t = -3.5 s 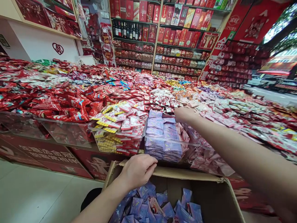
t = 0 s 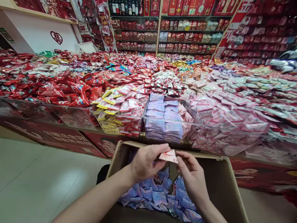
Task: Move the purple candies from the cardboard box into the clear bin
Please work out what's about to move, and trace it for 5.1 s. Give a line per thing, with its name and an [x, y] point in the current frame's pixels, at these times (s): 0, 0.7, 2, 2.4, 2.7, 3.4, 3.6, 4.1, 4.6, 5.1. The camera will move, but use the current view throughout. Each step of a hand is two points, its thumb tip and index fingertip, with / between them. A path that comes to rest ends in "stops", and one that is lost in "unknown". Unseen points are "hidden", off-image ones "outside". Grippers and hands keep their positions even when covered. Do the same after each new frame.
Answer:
pink and red candy packet: [169, 156] [171, 147] hidden hidden hidden hidden hidden hidden hidden hidden
pink and red candy packet: hidden hidden hidden [157, 179] [157, 179] [157, 179] [158, 181] [158, 177] [173, 174] [173, 153]
left hand: [166, 162]/[169, 147] [160, 152]/[158, 134] [163, 183]/[168, 183] [145, 167]/[149, 161] [145, 162]/[149, 157] [152, 176]/[154, 166] [155, 177]/[160, 166] [154, 181]/[160, 170] [174, 161]/[171, 152] [167, 147]/[167, 143]
right hand: [177, 160]/[176, 153] [181, 157]/[183, 148] [169, 192]/[160, 182] [169, 186]/[164, 184] [172, 170]/[170, 169] [159, 181]/[158, 173] [161, 179]/[159, 178] [163, 180]/[160, 180] [178, 172]/[181, 165] [182, 168]/[181, 163]

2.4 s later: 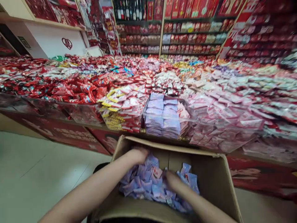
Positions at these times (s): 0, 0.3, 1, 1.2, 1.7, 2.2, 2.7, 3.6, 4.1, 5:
pink and red candy packet: [157, 173] [157, 173] [157, 173] [157, 174] [157, 171] [168, 163] [169, 144] [164, 161] [181, 91] [181, 96]
left hand: [145, 160]/[149, 155] [145, 156]/[149, 152] [151, 169]/[154, 160] [153, 169]/[159, 159] [153, 172]/[158, 163] [170, 152]/[168, 145] [163, 139]/[164, 136] [165, 170]/[172, 144] [144, 136]/[147, 132] [143, 141]/[148, 139]
right hand: [168, 179]/[163, 178] [171, 165]/[169, 165] [159, 175]/[157, 168] [160, 173]/[158, 173] [162, 174]/[159, 174] [173, 162]/[176, 156] [177, 158]/[175, 153] [166, 164]/[165, 164] [187, 90]/[186, 92] [183, 101]/[184, 96]

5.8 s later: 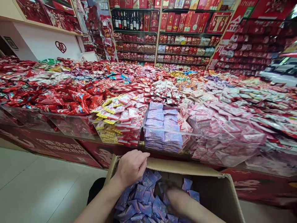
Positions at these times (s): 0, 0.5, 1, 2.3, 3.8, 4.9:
purple candy packet: hidden hidden [179, 190] [172, 150] [171, 161] hidden
purple candy packet: hidden hidden [169, 188] [159, 154] [158, 154] [158, 159]
left hand: [145, 159]/[150, 155] [148, 161]/[152, 156] [176, 199]/[173, 175] [168, 150]/[165, 144] [170, 157]/[167, 149] [164, 157]/[161, 146]
right hand: [171, 214]/[161, 192] [166, 214]/[162, 205] [176, 204]/[170, 192] [178, 162]/[177, 156] [177, 161]/[177, 159] [168, 133]/[167, 130]

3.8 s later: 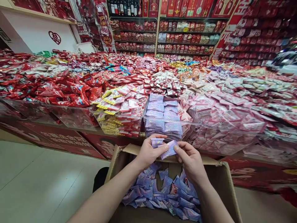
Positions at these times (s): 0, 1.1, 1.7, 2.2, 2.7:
purple candy packet: [157, 143] [158, 148] [173, 149] [169, 147] [151, 109]
left hand: [169, 146]/[166, 138] [163, 145]/[160, 135] [171, 147]/[169, 146] [167, 148]/[165, 147] [169, 155]/[171, 155]
right hand: [176, 149]/[175, 147] [167, 122]/[166, 120] [181, 148]/[179, 153] [177, 146]/[176, 143] [155, 113]/[147, 110]

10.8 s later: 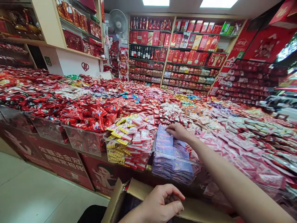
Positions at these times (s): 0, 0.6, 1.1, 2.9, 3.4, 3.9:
purple candy packet: [164, 129] [163, 130] [173, 121] hidden hidden hidden
left hand: [183, 206]/[184, 201] [182, 206]/[184, 201] [182, 208]/[184, 203] [182, 202]/[181, 204] outside outside
right hand: [167, 130]/[165, 132] [165, 134]/[164, 132] [173, 122]/[174, 121] [188, 202]/[184, 202] unknown

